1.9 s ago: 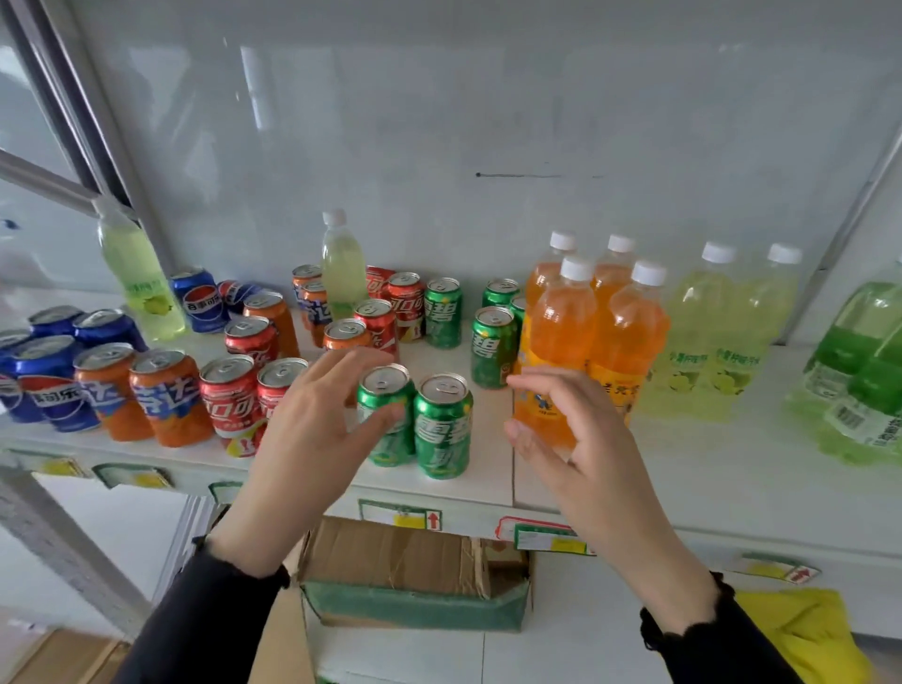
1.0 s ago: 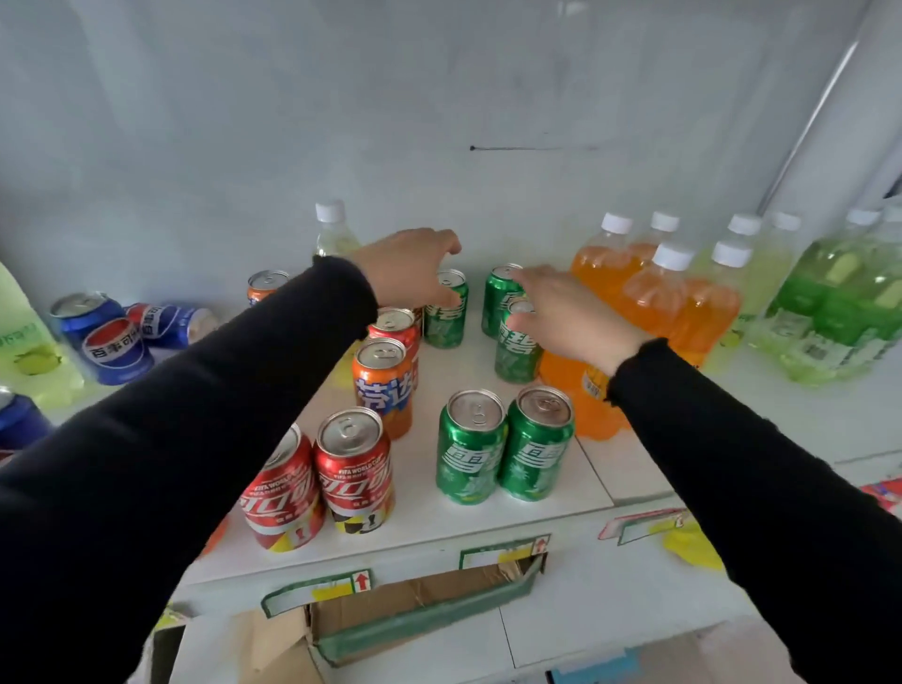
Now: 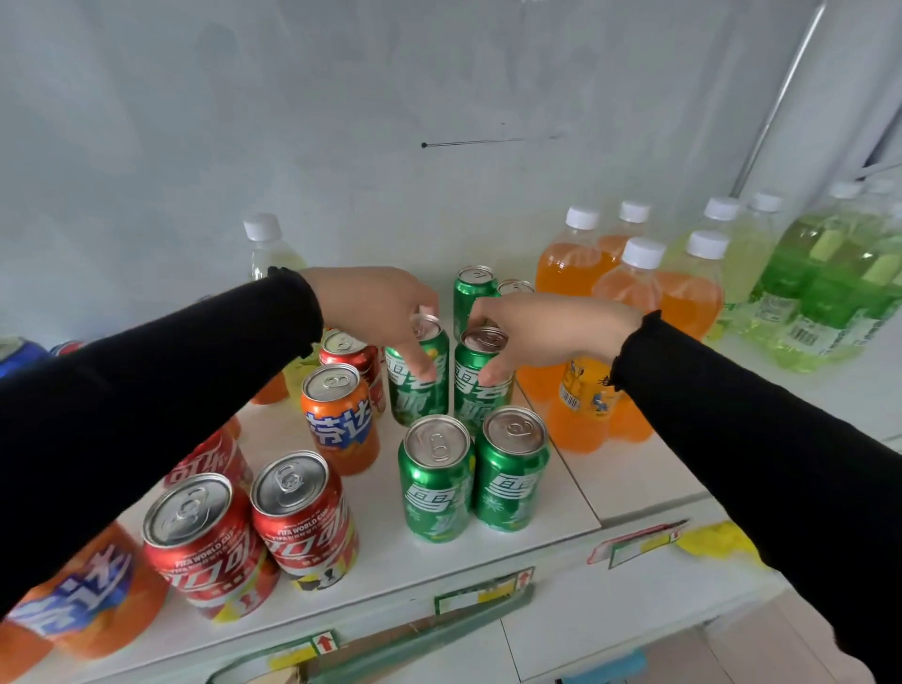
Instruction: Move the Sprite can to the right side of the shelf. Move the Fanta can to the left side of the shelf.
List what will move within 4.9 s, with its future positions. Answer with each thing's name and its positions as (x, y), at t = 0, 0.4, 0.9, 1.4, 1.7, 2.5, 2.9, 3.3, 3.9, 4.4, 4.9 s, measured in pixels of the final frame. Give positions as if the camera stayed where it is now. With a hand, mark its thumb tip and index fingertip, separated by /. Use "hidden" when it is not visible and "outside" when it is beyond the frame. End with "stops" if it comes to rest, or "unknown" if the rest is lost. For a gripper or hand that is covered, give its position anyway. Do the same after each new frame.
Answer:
green Sprite can: (419, 374) (424, 389) (394, 409) stops
green Sprite can: (482, 375) (481, 383) (469, 388) stops
orange Fanta can: (340, 417) (340, 417) (340, 417) (340, 417) (329, 412) (286, 383) (284, 380) (52, 329) (86, 460) (101, 459) (107, 455)
orange Fanta can: (255, 363) (255, 363) (255, 363) (255, 363) (255, 363) (255, 363) (244, 353) outside outside stops
left hand: (438, 375)/(431, 324) (448, 403)/(441, 350) (428, 360)/(435, 309) (201, 386)/(237, 336) (156, 423)/(201, 373) (218, 346)/(231, 297) (245, 356)/(259, 307) outside outside/(37, 427) outside/(31, 439) outside/(38, 439)
right hand: (477, 378)/(471, 324) (489, 391)/(464, 349) (462, 362)/(442, 315) (347, 401)/(329, 348) (319, 415)/(319, 362) (277, 373)/(282, 317) (270, 365)/(278, 309) (32, 314)/(41, 247) (33, 483)/(66, 416) (83, 502)/(73, 437) (91, 499)/(76, 432)

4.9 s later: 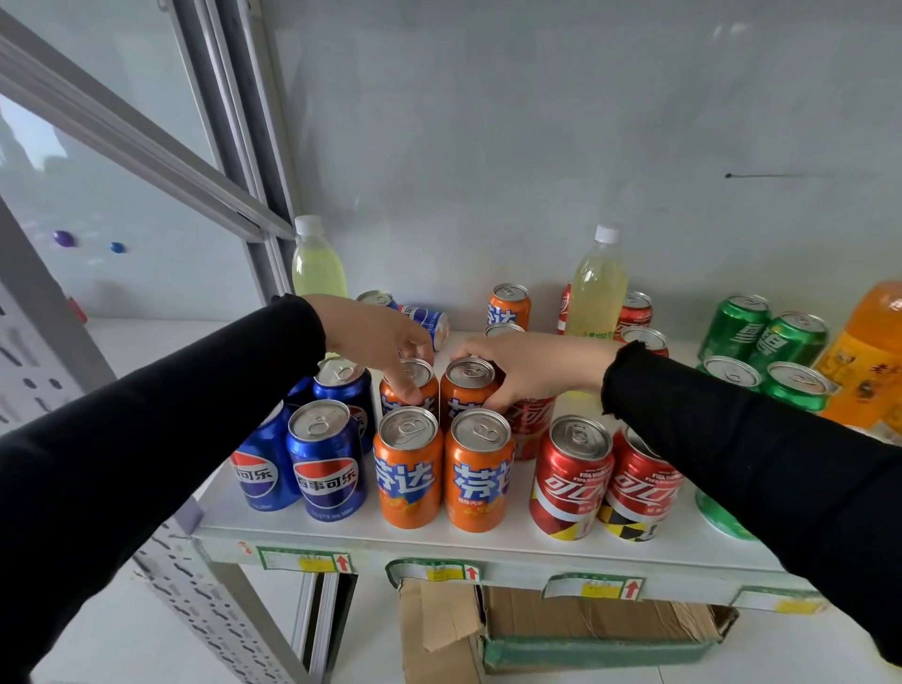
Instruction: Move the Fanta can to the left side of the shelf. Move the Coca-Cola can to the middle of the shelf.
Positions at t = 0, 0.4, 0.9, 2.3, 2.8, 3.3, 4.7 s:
orange Fanta can: (509, 306) (509, 306) (509, 306) (509, 306) (509, 306) (509, 306) (401, 311)
orange Fanta can: (505, 331) (505, 331) (505, 331) (505, 331) (505, 331) (505, 331) (470, 335)
red Coca-Cola can: (530, 423) (530, 423) (570, 372) (553, 390) (556, 398) stops
red Coca-Cola can: (643, 343) (643, 343) (643, 343) (618, 386) (614, 393) stops
left hand: (425, 398)/(433, 365) (466, 322)/(472, 307) (534, 304)/(540, 295) (571, 410)/(559, 372) (576, 409)/(578, 366) (509, 281)/(512, 264) (416, 310)/(402, 286)
right hand: (474, 415)/(453, 366) (548, 350)/(526, 317) (579, 377)/(563, 333) (617, 399)/(606, 352) (612, 411)/(591, 358) (563, 304)/(546, 288) (461, 349)/(459, 320)

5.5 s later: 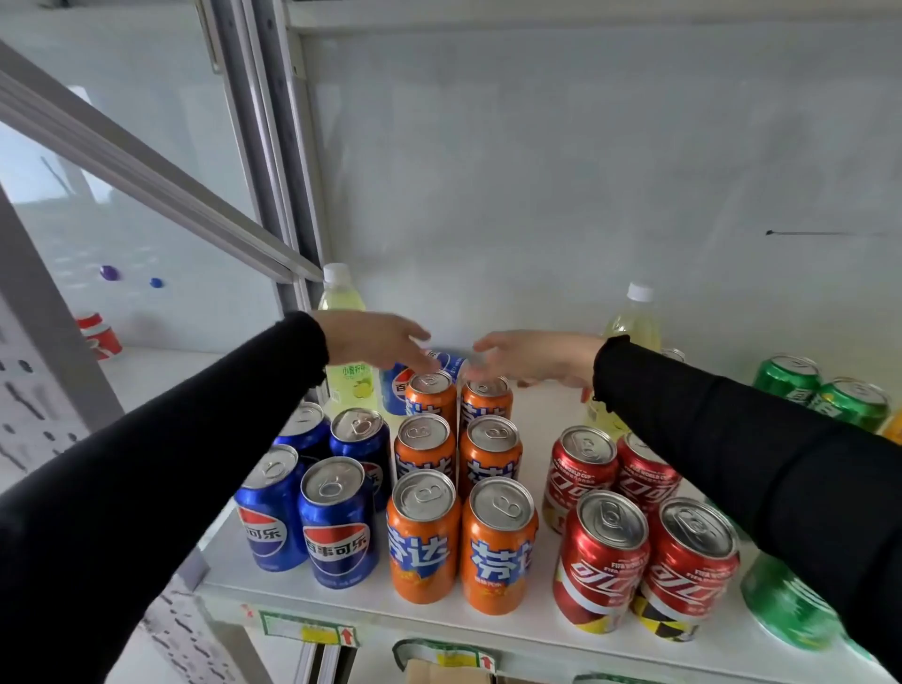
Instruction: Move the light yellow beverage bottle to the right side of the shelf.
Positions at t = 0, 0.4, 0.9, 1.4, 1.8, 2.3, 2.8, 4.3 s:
light yellow drink bottle: (348, 353) (348, 353) (347, 334) (447, 259) (505, 294) outside hidden outside
light yellow drink bottle: (629, 346) (629, 346) (629, 346) (629, 346) (631, 360) outside hidden outside
left hand: (440, 369)/(434, 348) (364, 282)/(323, 231) (381, 352)/(349, 323) (476, 289)/(440, 229) (525, 334)/(505, 265) outside unknown
right hand: (464, 373)/(471, 348) (432, 294)/(438, 281) (542, 258)/(532, 251) (626, 366)/(662, 324) (609, 346)/(631, 317) outside unknown

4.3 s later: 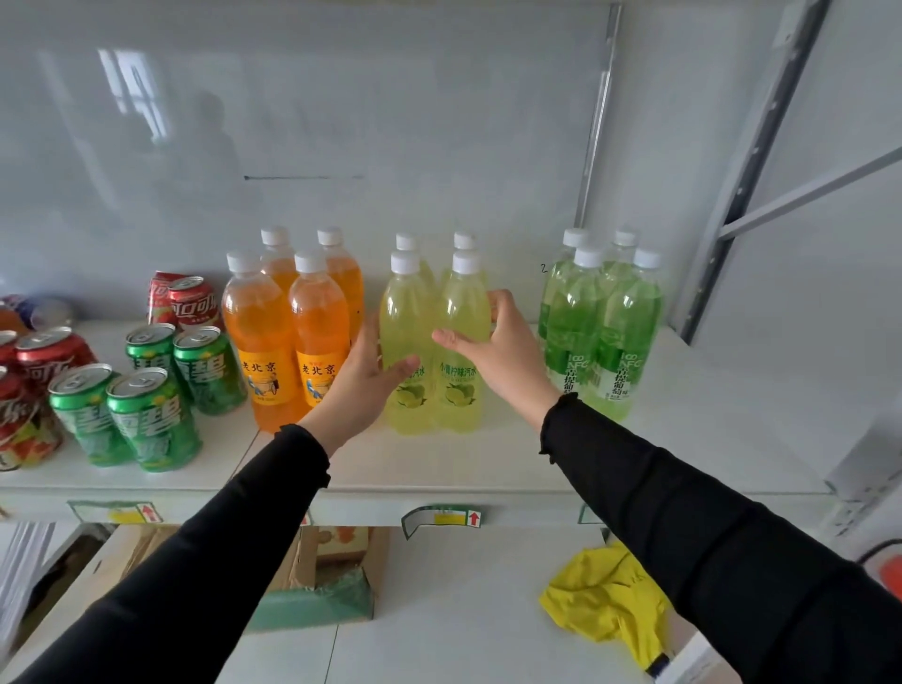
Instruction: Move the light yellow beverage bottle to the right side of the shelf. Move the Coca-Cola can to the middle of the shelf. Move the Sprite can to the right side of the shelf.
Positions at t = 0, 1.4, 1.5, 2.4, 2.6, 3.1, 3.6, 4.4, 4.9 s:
red Coca-Cola can: (165, 296) (165, 296) (165, 296) (165, 296) (165, 296) (155, 316) (74, 312) (48, 324) (21, 318)
red Coca-Cola can: (194, 303) (194, 303) (194, 303) (194, 303) (194, 303) (194, 312) (122, 308) (104, 321) (107, 323)
left hand: (424, 355)/(397, 301) (108, 455)/(106, 400) (14, 469)/(20, 411) (32, 270)/(54, 239) (109, 285)/(131, 250) (137, 311)/(156, 277) (61, 315)/(94, 287) (53, 342)/(94, 307) (106, 267)/(148, 243)
right hand: (431, 330)/(483, 295) (202, 439)/(216, 398) (113, 447)/(134, 405) (106, 280)/(139, 249) (154, 289)/(184, 260) (171, 313)/(205, 284) (94, 311)/(129, 287) (67, 335)/(106, 318) (166, 248)/(206, 228)

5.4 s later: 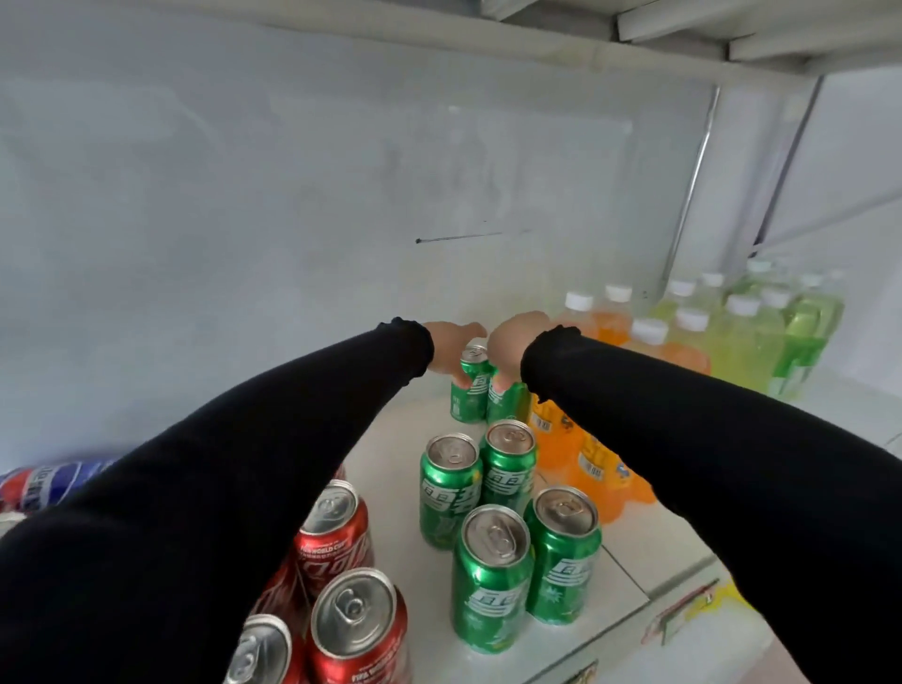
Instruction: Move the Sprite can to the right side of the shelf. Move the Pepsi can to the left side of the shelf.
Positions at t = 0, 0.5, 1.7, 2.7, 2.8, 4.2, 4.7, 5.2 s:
green Sprite can: (471, 384) (447, 381) (422, 430) (366, 481) stops
green Sprite can: (505, 396) (494, 392) (466, 412) hidden hidden hidden hidden hidden
blue Pepsi can: (56, 484) (56, 484) (56, 484) (56, 484) (56, 484) outside outside outside
left hand: (467, 388)/(482, 336) (447, 385)/(460, 349) (423, 445)/(432, 401) outside outside outside outside outside
right hand: (489, 394)/(507, 367) (483, 398)/(481, 364) (488, 416)/(451, 387) (69, 425)/(57, 396) (43, 432)/(45, 403) outside outside outside

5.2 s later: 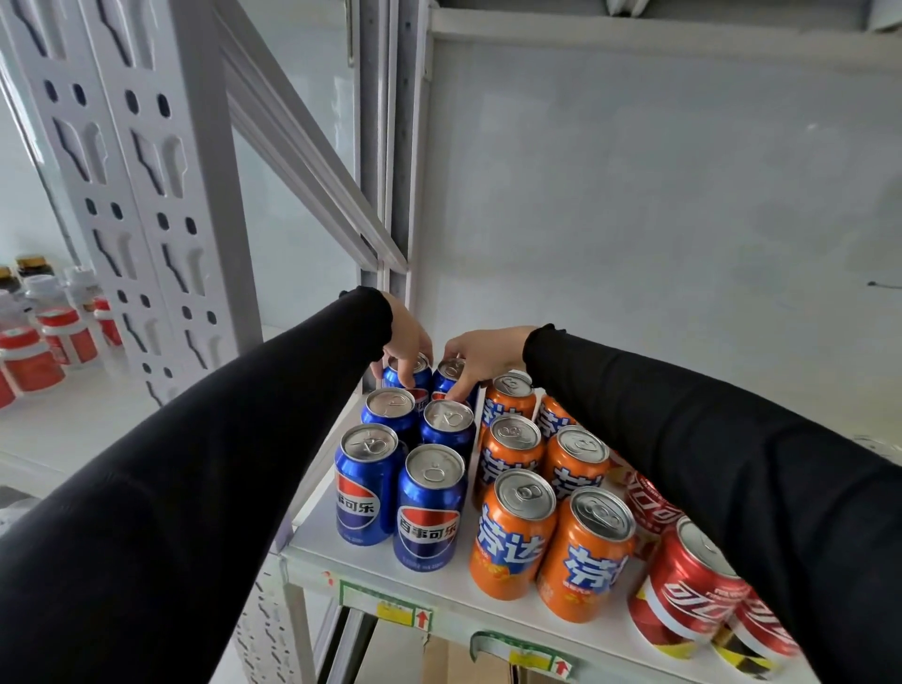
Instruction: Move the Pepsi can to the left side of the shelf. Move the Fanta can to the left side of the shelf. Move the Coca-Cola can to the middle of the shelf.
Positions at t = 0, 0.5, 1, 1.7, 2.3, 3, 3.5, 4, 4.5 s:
left hand: (406, 384)/(431, 363) (455, 331)/(470, 283) (371, 459)/(361, 412) (363, 425)/(349, 376) (412, 408)/(403, 400) (537, 450)/(526, 441) (541, 447)/(528, 428) (553, 524)/(558, 479) (566, 532)/(564, 472)
right hand: (441, 399)/(444, 366) (472, 345)/(471, 319) (419, 489)/(418, 429) (417, 440)/(440, 403) (435, 423)/(436, 398) (567, 462)/(567, 414) (577, 462)/(577, 424) (585, 551)/(579, 464) (585, 555)/(595, 469)

